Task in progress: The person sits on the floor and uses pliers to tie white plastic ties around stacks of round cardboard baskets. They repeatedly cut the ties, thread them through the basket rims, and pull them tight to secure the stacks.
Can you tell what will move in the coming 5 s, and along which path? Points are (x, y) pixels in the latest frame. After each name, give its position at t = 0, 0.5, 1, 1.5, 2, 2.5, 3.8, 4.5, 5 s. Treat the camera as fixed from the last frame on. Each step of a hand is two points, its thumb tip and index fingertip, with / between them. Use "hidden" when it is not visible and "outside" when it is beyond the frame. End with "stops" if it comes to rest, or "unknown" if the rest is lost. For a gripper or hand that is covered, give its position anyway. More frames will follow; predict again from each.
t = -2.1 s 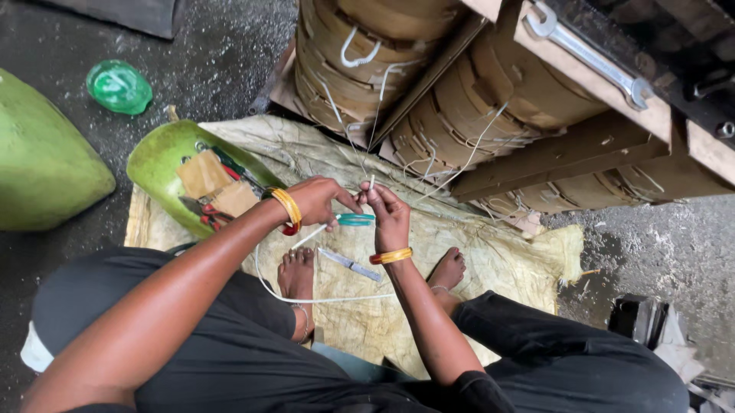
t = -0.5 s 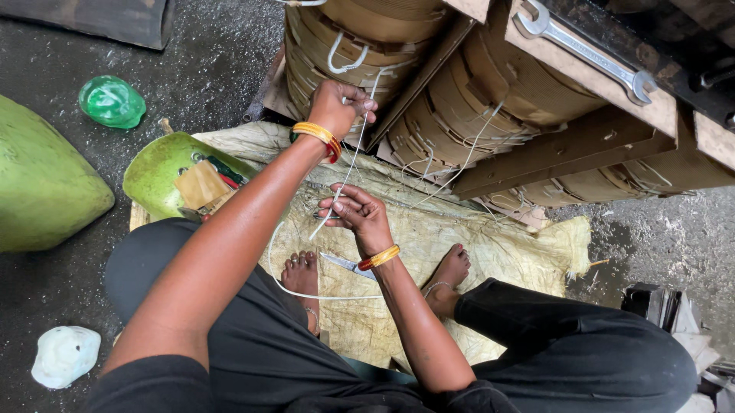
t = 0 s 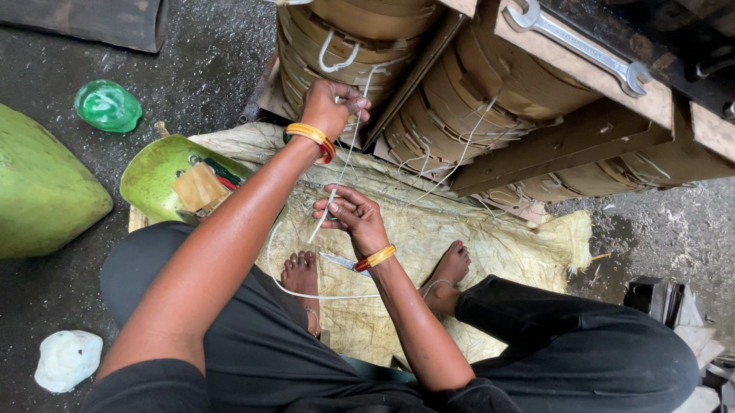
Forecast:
short white sleeve tube: (323, 216) (322, 213) (323, 209) (358, 143) (359, 136) (365, 131) (375, 133) (376, 129) (366, 121)
short white sleeve tube: (338, 100) (338, 99) (336, 99) (338, 99) (340, 94) (350, 88) hidden hidden hidden
thin lead wire: (355, 132) (355, 131) (353, 131) (366, 97) (371, 88) (378, 80) hidden (392, 77) (377, 70)
left hand: (366, 102)/(363, 105) (368, 102)/(364, 105) (364, 102)/(361, 105) (366, 100)/(367, 106) (371, 97)/(368, 104) (385, 86)/(378, 96) (384, 96)/(378, 95) (401, 75)/(403, 76) (392, 66)/(379, 62)
right hand: (332, 204)/(326, 187) (331, 204)/(326, 186) (333, 200)/(328, 182) (364, 127)/(357, 124) (367, 116)/(358, 115) (371, 112)/(362, 112) (372, 111)/(368, 114) (387, 91)/(377, 96) (368, 84)/(361, 88)

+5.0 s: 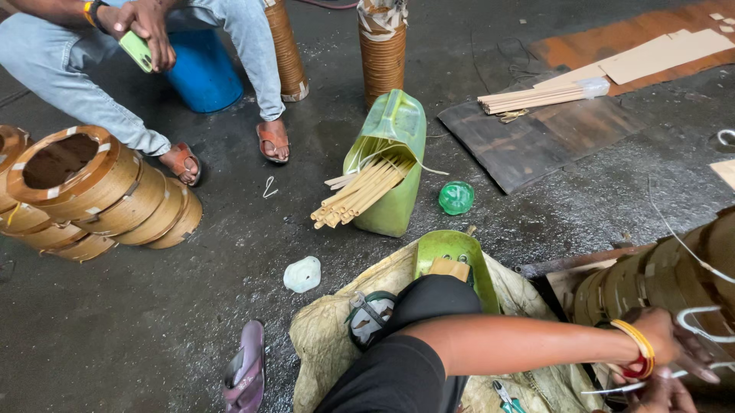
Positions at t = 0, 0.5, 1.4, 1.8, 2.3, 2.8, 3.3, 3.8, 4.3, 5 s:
short white sleeve tube: (626, 388) (621, 386) (621, 379) (626, 381) (661, 375) (661, 362) stops
short white sleeve tube: hidden hidden hidden hidden hidden outside outside (510, 405) (512, 397) (558, 365)
thin lead wire: (695, 369) (689, 366) (686, 366) (682, 368) (622, 384) (604, 377) stops
thin lead wire: hidden hidden hidden hidden (597, 338) (597, 338) (570, 343) (563, 343) (569, 341) (594, 323)
left hand: (724, 385)/(706, 367) (713, 379)/(705, 373) (718, 389)/(693, 366) (708, 393)/(694, 385) (649, 387)/(619, 357) (557, 338)/(556, 346) (577, 334)/(578, 342) (574, 337)/(574, 346) (578, 340)/(574, 345) (590, 342)/(589, 346)
right hand: (666, 367)/(653, 362) (683, 368)/(671, 356) (631, 372)/(619, 365) (636, 385)/(617, 384) (584, 381)/(585, 363) (549, 396)/(539, 393) (545, 404)/(548, 395) (519, 383)/(524, 374) (523, 377)/(525, 371) (583, 343)/(579, 330)

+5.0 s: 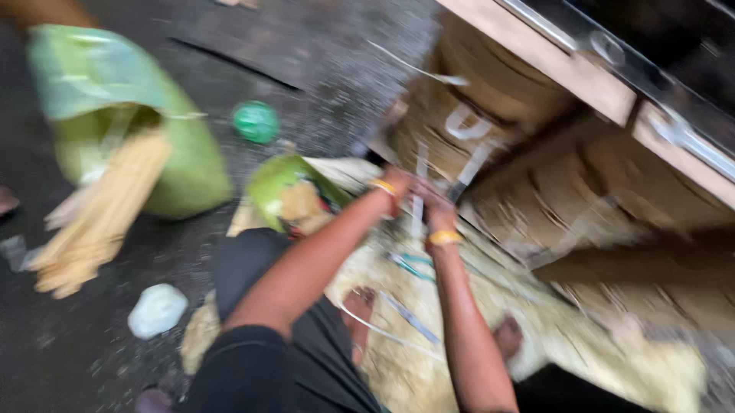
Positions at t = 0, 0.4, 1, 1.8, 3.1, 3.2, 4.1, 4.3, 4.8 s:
short white sleeve tube: (417, 215) (420, 201) (425, 188) (426, 187) (427, 191) (427, 183) (424, 188) (427, 172) (425, 163)
thin lead wire: (421, 164) (416, 158) (420, 150) (421, 147) (426, 152) (428, 152) (427, 156) (432, 191) (428, 190)
left hand: (428, 178)/(429, 182) (435, 163)/(426, 168) (432, 157)/(436, 165) (438, 157)/(427, 164) (441, 160)/(438, 162) (441, 158)/(434, 160) (441, 162)/(424, 160) (437, 175)/(445, 178) (439, 165)/(429, 173)
right hand: (423, 186)/(416, 176) (420, 177)/(417, 184) (427, 174)/(421, 178) (427, 177)/(422, 180) (427, 182)/(426, 179) (427, 185)/(422, 186) (421, 198)/(413, 205) stops

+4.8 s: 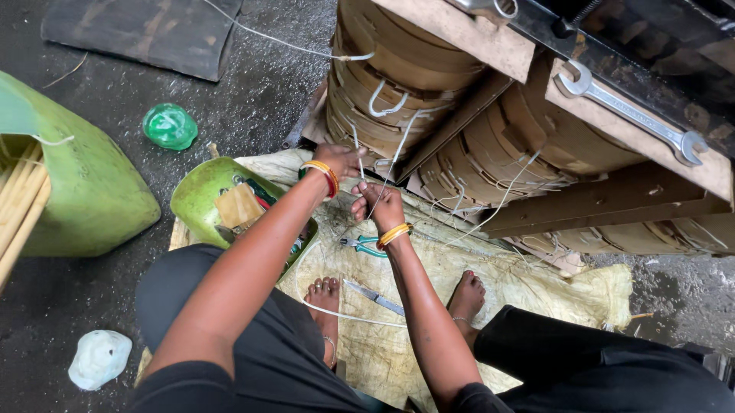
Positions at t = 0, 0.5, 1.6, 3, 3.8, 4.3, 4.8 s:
thin lead wire: (385, 184) (385, 184) (379, 139) (368, 131) stops
thin lead wire: (363, 176) (361, 175) (376, 141) (367, 135) (364, 140) (365, 137) (365, 133)
left hand: (371, 147)/(364, 156) (374, 148)/(363, 151) (372, 136)/(387, 124) (363, 125)/(371, 122) (364, 128)/(372, 127) (360, 131)/(368, 129) (360, 127)/(364, 122)
right hand: (363, 183)/(353, 193) (361, 186)/(352, 193) (383, 146)/(378, 143) (372, 137)/(375, 141) (368, 146)/(377, 143) (367, 147)/(364, 147) (366, 138)/(368, 140)

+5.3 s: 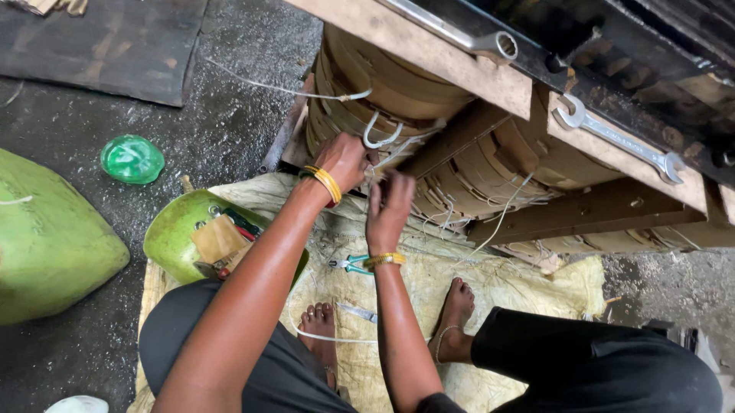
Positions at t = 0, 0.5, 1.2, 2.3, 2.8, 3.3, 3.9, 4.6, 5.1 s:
teal-handled pliers: (353, 264) (353, 264) (353, 264) (353, 264) (353, 264) (354, 265) (350, 227) (352, 227) (399, 275)
right hand: (379, 183)/(389, 179) (384, 183)/(376, 183) (378, 184)/(376, 184) (374, 182)/(366, 185) (380, 177)/(372, 186) (364, 286)/(360, 254) (334, 235)/(332, 227) (334, 223)/(334, 233) (374, 280)/(386, 261)

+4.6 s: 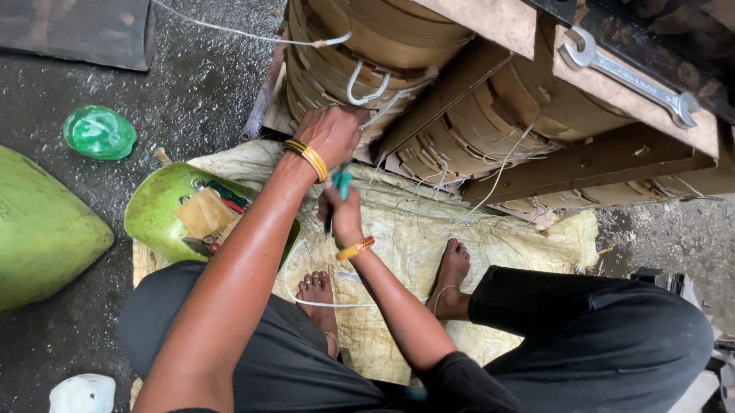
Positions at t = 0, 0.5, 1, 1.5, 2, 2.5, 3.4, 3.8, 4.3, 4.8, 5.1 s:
teal-handled pliers: (340, 186) (392, 234) (435, 226) stops
flat metal knife: (348, 275) (348, 275) (383, 282) (396, 241) (399, 196) (366, 140) (354, 140) (351, 154) (362, 157) (374, 212) (370, 214)
right hand: (324, 185)/(325, 195) (369, 242)/(381, 222) (380, 286)/(377, 270) (385, 248)/(385, 248) (386, 208)/(386, 205) (356, 155)/(354, 144) (351, 164)/(348, 150) (352, 171)/(345, 153) (348, 183)/(341, 166) (356, 227)/(357, 221) (353, 224)/(358, 222)

